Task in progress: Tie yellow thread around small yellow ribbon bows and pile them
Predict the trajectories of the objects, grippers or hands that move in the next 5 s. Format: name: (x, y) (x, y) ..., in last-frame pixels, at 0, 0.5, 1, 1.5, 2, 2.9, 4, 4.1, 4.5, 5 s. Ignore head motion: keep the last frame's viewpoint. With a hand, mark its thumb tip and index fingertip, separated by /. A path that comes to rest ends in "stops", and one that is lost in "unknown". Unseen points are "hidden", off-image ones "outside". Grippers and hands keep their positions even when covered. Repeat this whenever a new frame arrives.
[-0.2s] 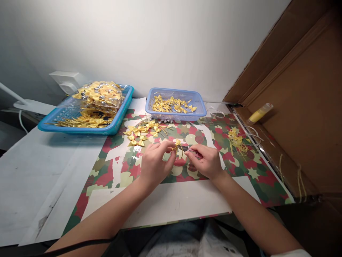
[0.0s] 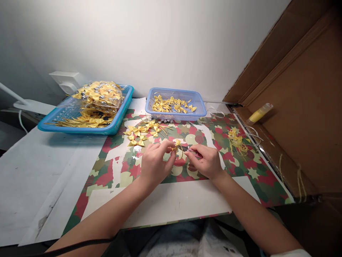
small yellow ribbon bow: (177, 144) (176, 145) (174, 132) (185, 106) hidden hidden hidden hidden hidden hidden
left hand: (173, 150)/(173, 150) (173, 149)/(172, 147) (169, 135)/(168, 137) (185, 107)/(187, 107) (161, 136)/(161, 137) (157, 160)/(156, 154) (165, 153)/(168, 144) (165, 151)/(168, 146) (165, 151)/(163, 157) (165, 150)/(164, 155)
right hand: (187, 152)/(190, 155) (188, 151)/(191, 154) (189, 145)/(192, 148) (185, 148)/(188, 148) (187, 147)/(187, 145) (173, 158)/(171, 159) (166, 147)/(166, 155) (165, 147)/(166, 155) (166, 148)/(164, 145) (168, 145)/(168, 150)

